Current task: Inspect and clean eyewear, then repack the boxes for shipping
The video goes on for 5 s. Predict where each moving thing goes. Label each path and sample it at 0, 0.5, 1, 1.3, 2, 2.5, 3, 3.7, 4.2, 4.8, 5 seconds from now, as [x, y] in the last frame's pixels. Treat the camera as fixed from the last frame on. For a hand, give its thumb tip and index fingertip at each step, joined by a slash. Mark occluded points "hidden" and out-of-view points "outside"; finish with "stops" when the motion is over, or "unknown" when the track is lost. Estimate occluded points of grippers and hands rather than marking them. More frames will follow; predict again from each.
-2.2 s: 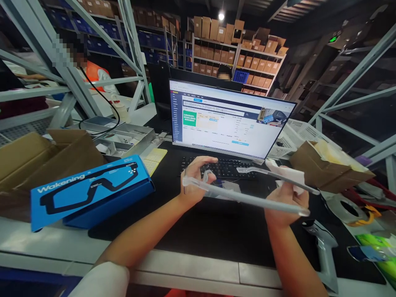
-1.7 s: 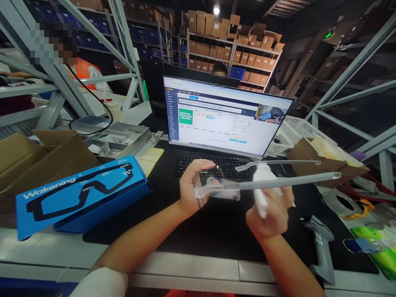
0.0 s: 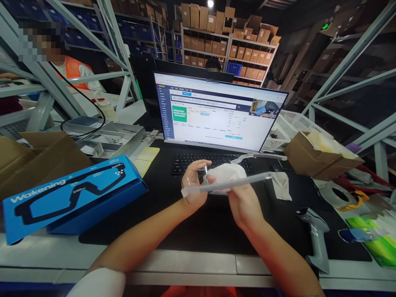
clear safety glasses with gray arms: [220, 177] [221, 178] [221, 175] [221, 173] [218, 163] [219, 168] [219, 166] [224, 176] [218, 178] [220, 178] [217, 169]
white cleaning tissue: [226, 176] [224, 177] [274, 154] [290, 154] [226, 177] [230, 177] [262, 160] [231, 182] [226, 183] [239, 173] [270, 155]
left hand: [214, 176]/[207, 166] [213, 176]/[206, 166] [213, 176]/[206, 165] [215, 177]/[207, 165] [208, 166]/[207, 158] [206, 165]/[213, 159] [207, 168]/[213, 155] [215, 182]/[222, 182] [212, 180]/[219, 178] [212, 174]/[213, 169] [206, 167]/[205, 163]
right hand: [231, 177]/[229, 177] [227, 179]/[224, 179] [274, 158]/[277, 152] [290, 159]/[295, 151] [232, 178]/[228, 170] [236, 179]/[233, 164] [263, 165]/[262, 157] [232, 178]/[228, 170] [230, 176]/[224, 169] [247, 165]/[243, 154] [276, 156]/[280, 148]

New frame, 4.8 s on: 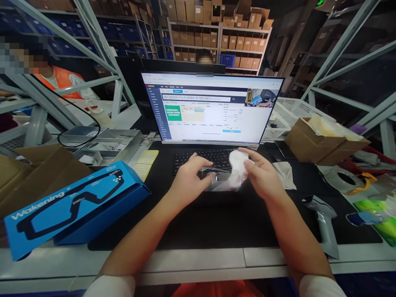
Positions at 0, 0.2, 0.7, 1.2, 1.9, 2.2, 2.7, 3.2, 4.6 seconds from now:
clear safety glasses with gray arms: [220, 174] [215, 166] [212, 159] [210, 158] [214, 155] [199, 139] [199, 157] [211, 157] [216, 157]
white cleaning tissue: [238, 167] [269, 146] [220, 172] [269, 150] [221, 171] [267, 151] [302, 151] [282, 160] [228, 168]
left hand: [211, 171]/[211, 166] [204, 164]/[202, 161] [202, 164]/[200, 161] [197, 159]/[196, 155] [201, 161]/[202, 157] [189, 146]/[181, 145] [200, 163]/[213, 165] [200, 159]/[191, 153] [205, 161]/[201, 160]
right hand: [245, 159]/[241, 148] [275, 147]/[278, 137] [226, 170]/[222, 160] [269, 152]/[269, 141] [228, 169]/[224, 159] [272, 152]/[277, 140] [305, 163]/[333, 147] [282, 161]/[288, 155] [231, 166]/[225, 163]

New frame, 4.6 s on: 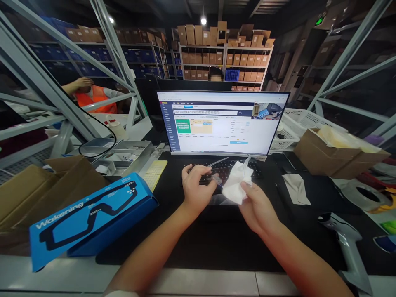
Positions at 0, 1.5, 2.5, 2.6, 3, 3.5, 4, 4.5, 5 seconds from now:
clear safety glasses with gray arms: [225, 170] [223, 173] [218, 171] [217, 170] [220, 172] [224, 173] stops
white cleaning tissue: [238, 181] [230, 189] [231, 188] [234, 185] [292, 163] [263, 169] [240, 174] [239, 178] [264, 171]
right hand: [241, 179]/[235, 176] [233, 190]/[228, 178] [234, 185]/[229, 183] [237, 183]/[233, 180] [295, 162]/[294, 157] unknown

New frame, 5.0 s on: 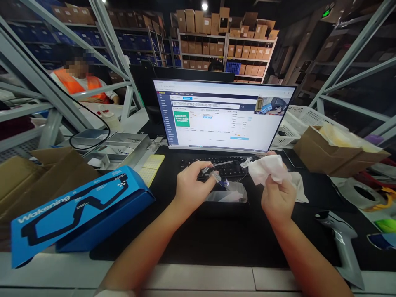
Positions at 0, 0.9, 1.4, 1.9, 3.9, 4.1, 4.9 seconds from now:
clear safety glasses with gray arms: [226, 169] [219, 178] [223, 183] [231, 185] [214, 152] [210, 155] [256, 204]
white cleaning tissue: [268, 169] [315, 159] [312, 160] hidden hidden hidden hidden
left hand: [215, 171]/[211, 165] [217, 178]/[231, 179] [220, 181]/[236, 185] [219, 179]/[230, 178] [207, 155]/[203, 151] [198, 146]/[203, 151] [256, 210]/[262, 215]
right hand: [269, 174]/[263, 161] [314, 165]/[325, 149] [315, 165]/[325, 147] unknown

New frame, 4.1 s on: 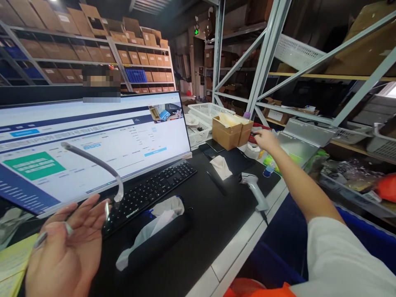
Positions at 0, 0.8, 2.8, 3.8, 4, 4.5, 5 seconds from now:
clear safety glasses with gray arms: [96, 202] [175, 220] [165, 212] [120, 203] [105, 217] [89, 231] [87, 232]
white cleaning tissue: hidden hidden hidden [232, 159] [229, 182] [136, 258] [132, 234]
small clear spray bottle: [257, 131] hidden [271, 145] hidden hidden hidden hidden
left hand: [57, 207]/[77, 206] [175, 228]/[185, 226] [168, 221]/[177, 218] [128, 208]/[137, 204] [114, 214]/[123, 207] [73, 243]/[79, 227] [78, 243]/[82, 231]

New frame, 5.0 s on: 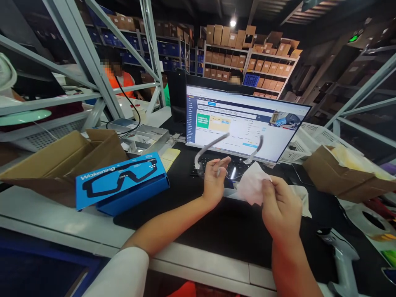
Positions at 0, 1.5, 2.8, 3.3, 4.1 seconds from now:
clear safety glasses with gray arms: [224, 165] [228, 165] [234, 167] [231, 163] [233, 162]
white cleaning tissue: [253, 184] [234, 168] [236, 169] [236, 166] [236, 164]
left hand: [223, 167]/[219, 163] [219, 163]/[228, 154] [224, 169]/[230, 158] [222, 161]/[227, 154] [222, 164]/[228, 156]
right hand: [267, 182]/[258, 182] [234, 177]/[235, 166] [234, 177]/[231, 182] [237, 175]/[237, 169] [239, 177]/[237, 169]

